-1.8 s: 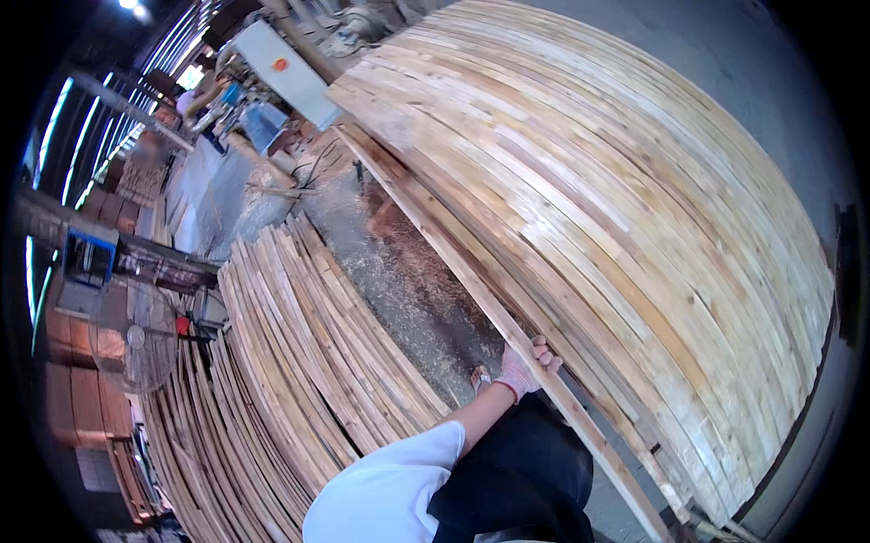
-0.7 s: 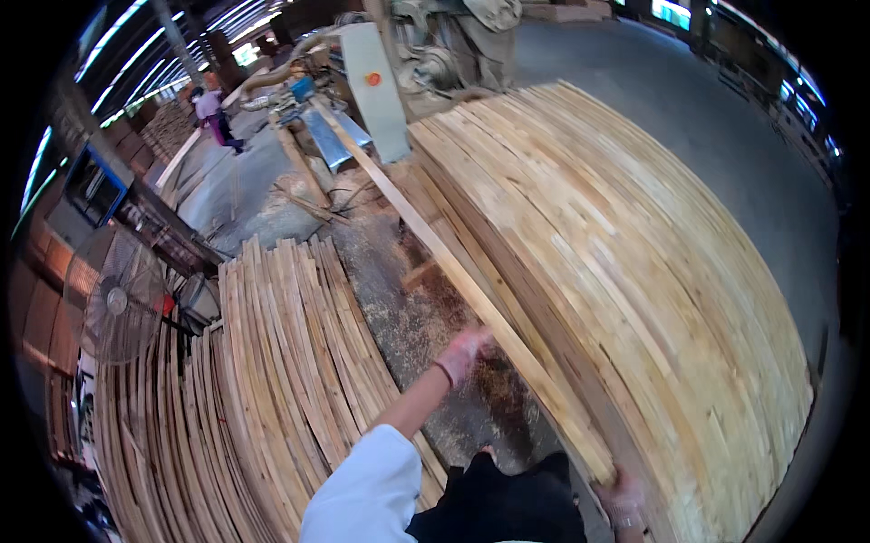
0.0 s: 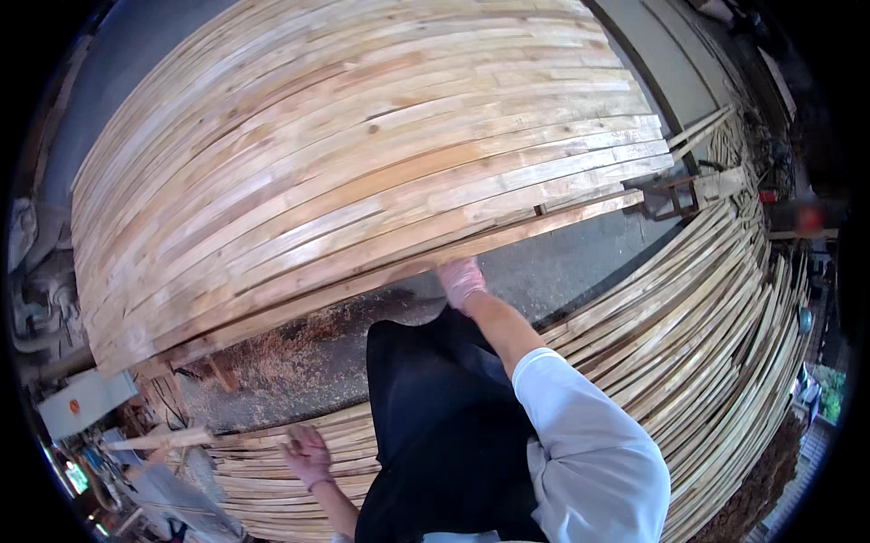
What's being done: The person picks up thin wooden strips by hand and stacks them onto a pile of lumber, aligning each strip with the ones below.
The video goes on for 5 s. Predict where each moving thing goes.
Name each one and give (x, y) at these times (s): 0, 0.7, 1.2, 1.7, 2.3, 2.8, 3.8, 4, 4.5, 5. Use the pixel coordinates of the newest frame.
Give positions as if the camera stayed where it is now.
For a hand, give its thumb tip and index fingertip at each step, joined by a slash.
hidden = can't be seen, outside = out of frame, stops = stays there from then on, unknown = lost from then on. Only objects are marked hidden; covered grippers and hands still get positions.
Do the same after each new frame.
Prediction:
long pale wooden strip: (415, 265) (370, 302) (278, 407) (259, 442) (244, 461) (191, 442) (159, 440) (159, 440) hidden hidden
long pale wooden strip: hidden hidden (207, 445) (207, 445) (207, 445) (207, 445) (207, 445) (439, 236) (366, 270) (241, 454)
left hand: (277, 445)/(286, 430) (358, 370)/(367, 366) (326, 359)/(331, 358) (308, 395)/(313, 375) (325, 378)/(326, 366) (204, 407)/(204, 399) (294, 440)/(300, 429) (348, 428)/(358, 429) (364, 404)/(372, 407) (348, 341)/(352, 339)
right hand: (452, 286)/(449, 276) (533, 264)/(535, 256) (579, 301)/(578, 282) (526, 293)/(521, 268) (427, 335)/(434, 311) (509, 318)/(501, 280) (409, 329)/(415, 318) (481, 262)/(482, 257) (520, 245)/(517, 239) (574, 320)/(569, 297)

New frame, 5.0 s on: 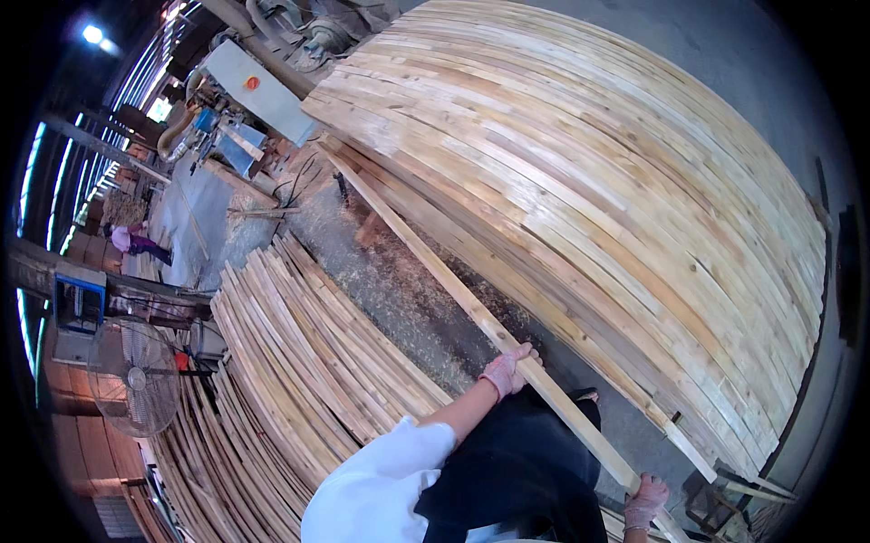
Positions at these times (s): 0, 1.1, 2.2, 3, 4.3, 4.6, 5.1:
long pale wooden strip: (487, 323) (390, 313) (290, 237) (308, 224) hidden hidden hidden
left hand: (528, 344)/(528, 346) (548, 368)/(553, 372) (435, 340)/(463, 330) (606, 376)/(617, 368) (606, 525)/(625, 527) (607, 511)/(622, 512) (616, 473)/(629, 469)
right hand: (628, 496)/(644, 480) (583, 403)/(589, 388) (459, 322)/(475, 306) (558, 330)/(563, 324) (559, 371)/(561, 370) (558, 379)/(558, 379) (576, 384)/(575, 388)

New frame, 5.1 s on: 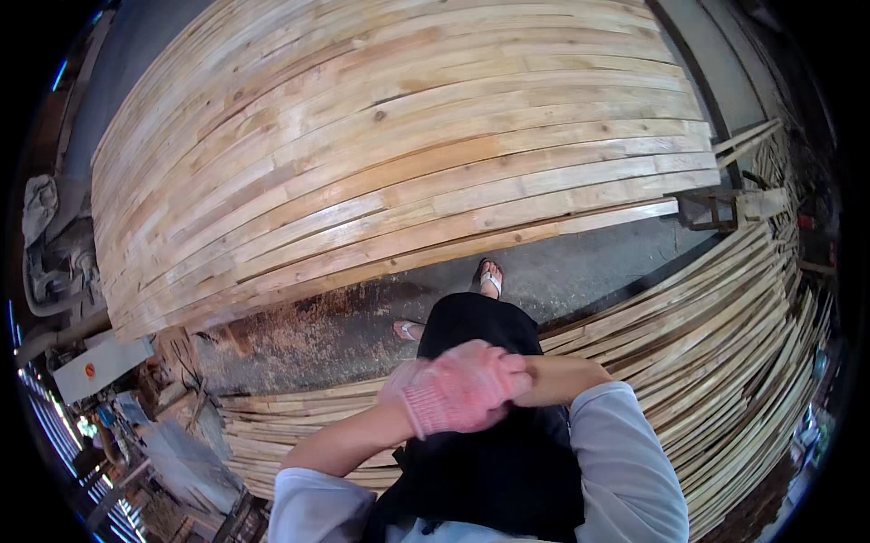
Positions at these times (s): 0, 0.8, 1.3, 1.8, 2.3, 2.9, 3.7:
long pale wooden strip: (428, 255) (366, 307) (314, 376) (232, 387) (180, 418) (171, 419) hidden
left hand: (490, 399)/(504, 381) (370, 326)/(389, 310) (337, 362)/(342, 354) (223, 392)/(229, 387) (233, 380)/(239, 366) (260, 405)/(266, 415) (542, 355)/(514, 356)
right hand: (391, 342)/(401, 338) (599, 289)/(597, 265) (673, 265)/(675, 245) (574, 336)/(578, 281) (317, 390)/(312, 352) (318, 334)/(319, 320) (444, 297)/(455, 291)

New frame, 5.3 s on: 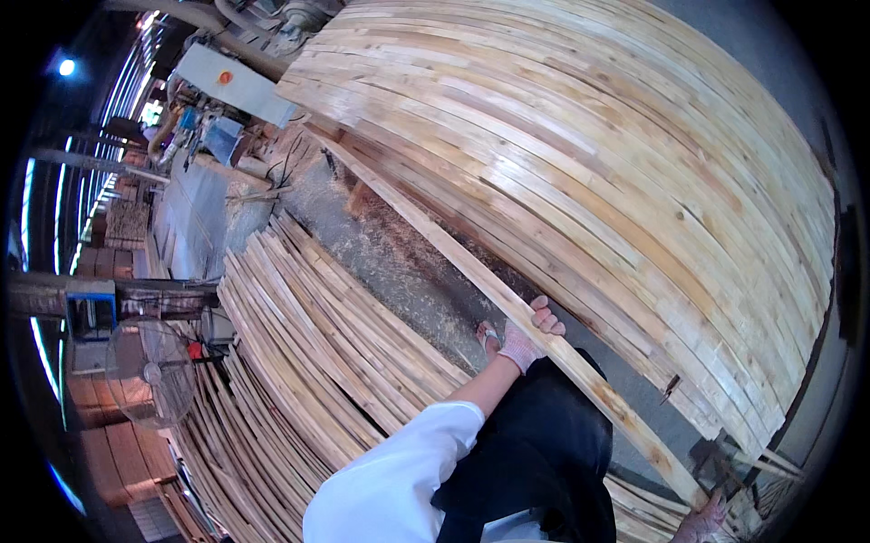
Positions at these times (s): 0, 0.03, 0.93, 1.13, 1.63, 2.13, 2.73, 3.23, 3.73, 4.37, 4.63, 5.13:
long knotty wooden strip: (503, 299) (501, 297) (345, 217) (332, 202) (322, 209) (286, 162) hidden hidden hidden hidden hidden hidden
long tan wooden strip: hidden hidden hidden hidden hidden hidden hidden (662, 367) (604, 274) (495, 254) (432, 244) (317, 216)
long yellowish wooden strip: hidden hidden hidden hidden hidden hidden hidden (576, 353) (570, 272) (506, 224) (456, 192) (456, 192)
left hand: (510, 308)/(540, 304) (509, 311)/(539, 305) (337, 196)/(341, 202) (346, 197)/(332, 204) (390, 258)/(401, 268) (451, 266)/(471, 277) (566, 274)/(565, 283) (557, 292)/(557, 298) (574, 291)/(575, 298) (538, 252)/(548, 256) (513, 266)/(514, 263) (334, 191)/(337, 190)
right hand: (697, 501)/(718, 484) (700, 506)/(721, 489) (669, 453)/(691, 426) (595, 397)/(617, 368) (428, 288)/(440, 262) (646, 370)/(638, 372) (654, 371)/(653, 361) (647, 373)/(641, 374) (696, 415)/(710, 397) (685, 441)/(699, 433) (668, 428)/(679, 430) (650, 441)/(656, 436)

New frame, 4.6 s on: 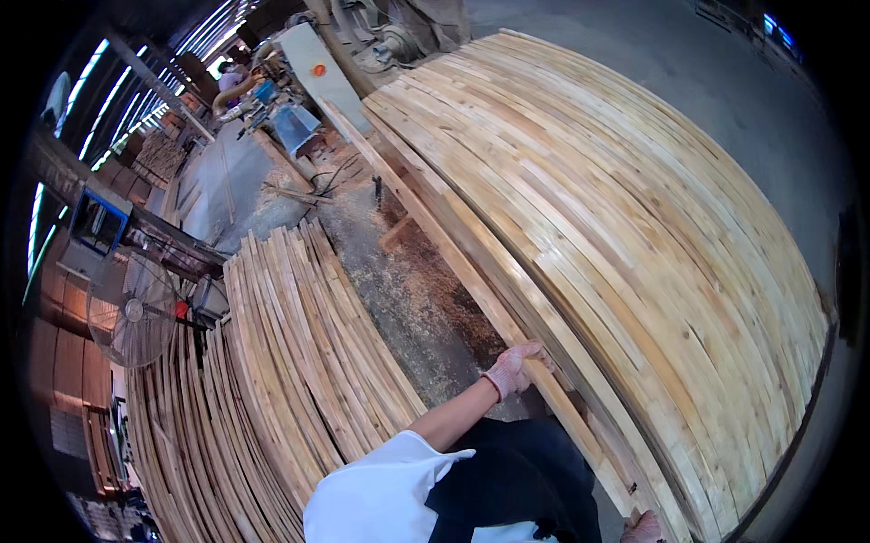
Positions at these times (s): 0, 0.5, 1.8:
long tan wooden strip: (489, 305) (385, 242) (355, 171)
long yellowish wooden strip: (523, 285) (523, 285) (570, 360)
left hand: (540, 344)/(540, 343) (395, 224)/(398, 224) (462, 340)/(469, 344)
right hand: (629, 515)/(640, 519) (615, 520)/(621, 518) (647, 478)/(648, 476)

